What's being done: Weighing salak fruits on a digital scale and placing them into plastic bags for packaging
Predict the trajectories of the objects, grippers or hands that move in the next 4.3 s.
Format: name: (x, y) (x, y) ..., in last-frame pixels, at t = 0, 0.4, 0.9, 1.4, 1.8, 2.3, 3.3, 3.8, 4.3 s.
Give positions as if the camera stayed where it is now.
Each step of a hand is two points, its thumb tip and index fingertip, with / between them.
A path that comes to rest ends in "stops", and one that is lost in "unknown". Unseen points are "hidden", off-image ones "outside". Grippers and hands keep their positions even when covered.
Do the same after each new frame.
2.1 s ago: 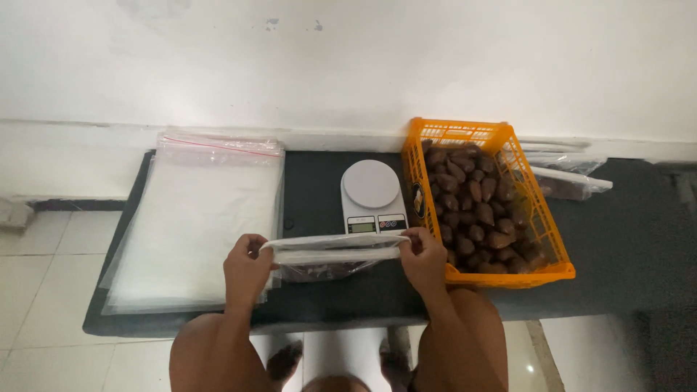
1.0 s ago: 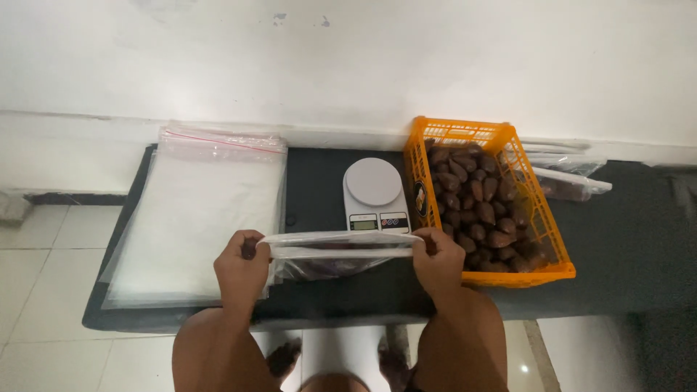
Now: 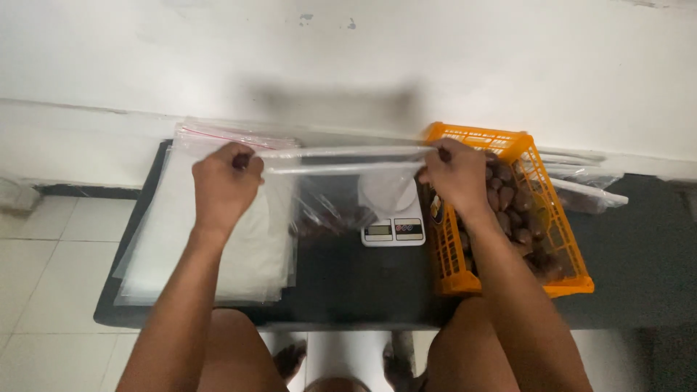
clear plastic zip bag with salak fruits: (340, 191) (305, 172) (307, 184) (308, 189) (314, 197) (319, 204) stops
left hand: (257, 161)/(257, 159) (243, 199)/(241, 188) (259, 227)/(257, 213) (241, 227)/(239, 221) (262, 227)/(259, 220) (279, 237)/(273, 231) (261, 244)/(264, 227) (261, 251)/(256, 241) (260, 258)/(262, 249)
right hand: (430, 154)/(425, 148) (363, 196)/(362, 180) (358, 211)/(364, 207) (375, 205)/(376, 199) (373, 214)/(372, 205) (363, 222)/(368, 222) (395, 217)/(396, 217) (393, 221)/(392, 213) (385, 228)/(381, 221)

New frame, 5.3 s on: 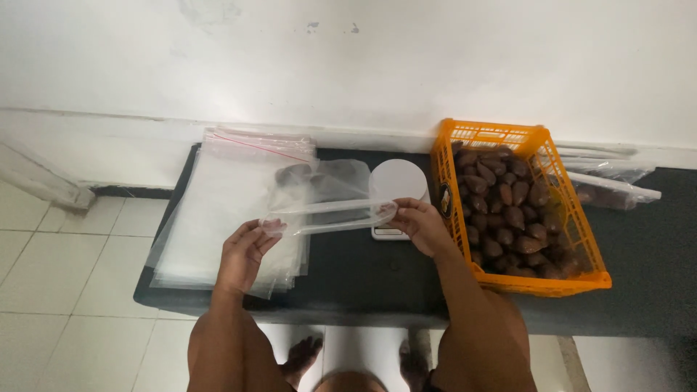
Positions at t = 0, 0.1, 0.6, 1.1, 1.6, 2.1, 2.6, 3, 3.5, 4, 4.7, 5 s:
left hand: (261, 227)/(265, 222) (267, 229)/(269, 224) (265, 237)/(272, 228) (274, 230)/(273, 224) (285, 233)/(279, 231) (265, 231)/(263, 227) (263, 240)/(265, 227) (276, 246)/(266, 233) (273, 248)/(270, 244) (278, 246)/(281, 242) (263, 241)/(271, 234) (266, 238)/(264, 239)
right hand: (397, 210)/(393, 203) (394, 210)/(395, 205) (402, 210)/(397, 208) (395, 215)/(393, 207) (389, 215)/(398, 209) (408, 210)/(406, 206) (400, 208)/(396, 204) (397, 214)/(401, 206) (400, 221)/(396, 206) (405, 219)/(405, 212) (410, 216)/(413, 219) (409, 209)/(412, 210)

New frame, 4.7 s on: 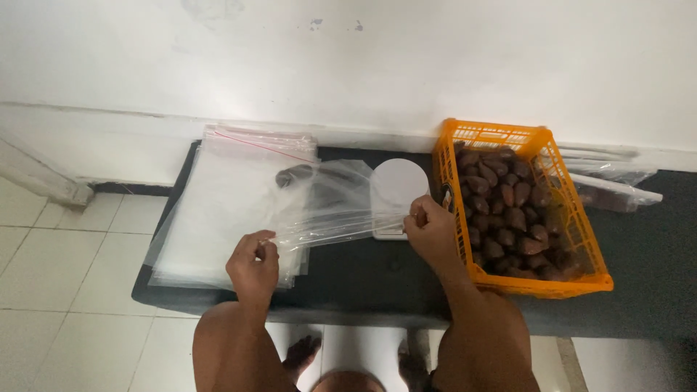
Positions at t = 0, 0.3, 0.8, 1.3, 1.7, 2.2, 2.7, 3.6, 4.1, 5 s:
clear plastic zip bag with salak fruits: (338, 204) (336, 202) (334, 203) (337, 204) (338, 209) (337, 204) (314, 139) (283, 157) (297, 213) (300, 216)
left hand: (263, 239)/(271, 232) (266, 236)/(265, 237) (262, 238)/(262, 229) (274, 243)/(272, 235) (274, 252)/(274, 239) (268, 250)/(263, 221) (227, 109)/(212, 98) (190, 202)/(199, 177) (284, 223)/(277, 204) (295, 195)/(284, 187)
right hand: (412, 216)/(415, 219) (412, 209)/(414, 209) (404, 210)/(398, 203) (414, 209)/(409, 205) (409, 212)/(408, 212) (414, 206)/(421, 204) (417, 105)/(417, 95) (381, 176)/(376, 180) (318, 217)/(321, 195) (300, 208)/(307, 181)

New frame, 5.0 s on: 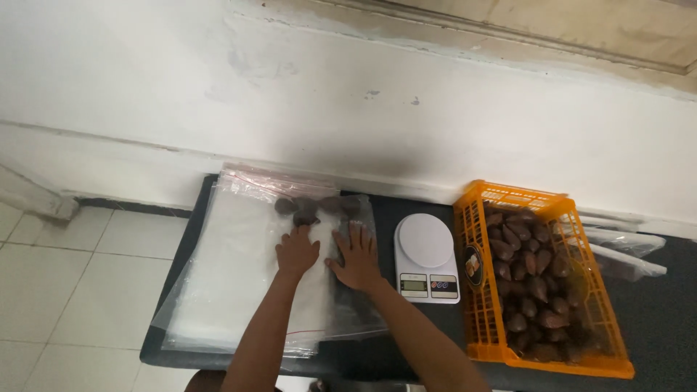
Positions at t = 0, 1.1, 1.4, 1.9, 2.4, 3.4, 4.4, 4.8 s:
clear plastic zip bag with salak fruits: (323, 267) (323, 271) (323, 271) (327, 274) (324, 272) (325, 269) (326, 279) (325, 281)
left hand: (319, 243)/(306, 231) (315, 292)/(291, 258) (307, 318)/(284, 284) (327, 261)/(316, 234) (323, 254)/(308, 230) (319, 274)/(297, 250) (285, 366)/(288, 348) (300, 359)/(309, 349)
right hand: (325, 260)/(334, 231) (331, 298)/(334, 261) (336, 331)/(343, 291) (332, 272)/(332, 242) (322, 264)/(330, 234) (328, 277)/(340, 249) (375, 353)/(369, 353) (367, 367)/(367, 353)

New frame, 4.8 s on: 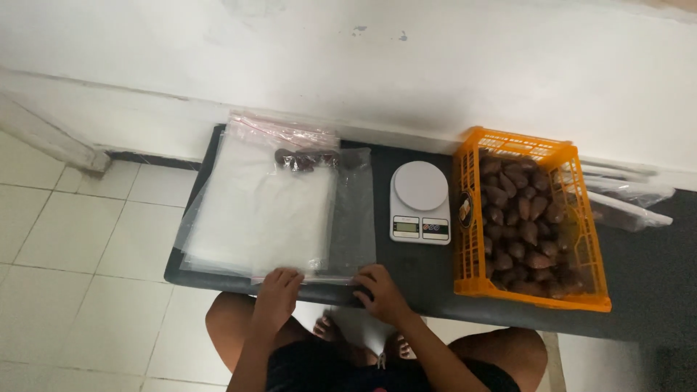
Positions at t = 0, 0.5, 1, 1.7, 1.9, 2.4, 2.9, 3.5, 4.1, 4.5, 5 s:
clear plastic zip bag with salak fruits: (318, 218) (320, 214) (320, 212) (321, 211) (320, 211) (321, 211) (321, 209) (321, 207) (320, 203) stops
left hand: (295, 283)/(303, 276) (292, 276)/(281, 268) (279, 263)/(281, 259) (291, 267)/(282, 268) (289, 264)/(279, 269) (274, 281)/(283, 270) (275, 268)/(276, 257) (268, 267)/(275, 257) (267, 257)/(270, 251) (265, 250)/(267, 245) (273, 251)/(277, 243)
right hand: (354, 292)/(353, 280) (362, 267)/(360, 267) (366, 268)/(366, 255) (356, 267)/(360, 262) (356, 266)/(358, 263) (366, 272)/(359, 275) (366, 261)/(362, 260) (370, 263)/(365, 264) (376, 251)/(372, 252) (381, 247)/(376, 249) (377, 250)/(373, 245)

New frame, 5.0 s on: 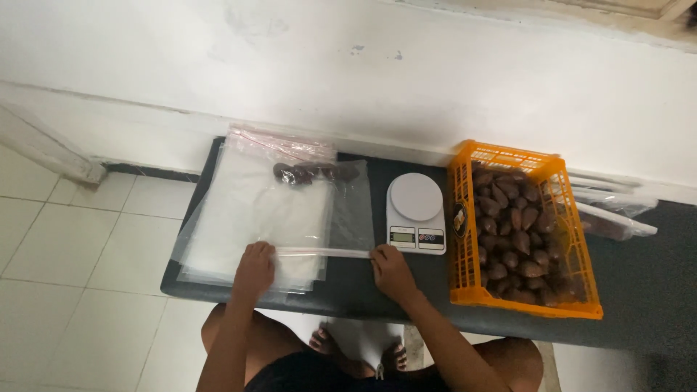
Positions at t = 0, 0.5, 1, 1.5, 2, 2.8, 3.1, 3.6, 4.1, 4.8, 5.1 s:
clear plastic zip bag with salak fruits: (319, 209) (320, 205) (320, 203) (319, 199) (320, 197) (318, 191) (317, 189) (318, 188) (318, 185) stops
left hand: (269, 261)/(273, 253) (268, 248)/(271, 243) (267, 244)/(269, 239) (268, 242)/(272, 230) (270, 232)/(272, 225) (260, 220)/(264, 215) (265, 220)/(267, 214) (264, 211)/(265, 208) (268, 204)/(270, 201) (278, 200)/(279, 194) (278, 202)/(279, 197)
right hand: (373, 260)/(370, 255) (374, 251)/(372, 248) (375, 243)/(371, 237) (377, 244)/(371, 235) (371, 236)/(369, 232) (374, 223)/(371, 216) (367, 225)/(367, 220) (372, 216)/(369, 209) (372, 208)/(370, 204) (370, 200)/(369, 195) (369, 199)/(367, 195)

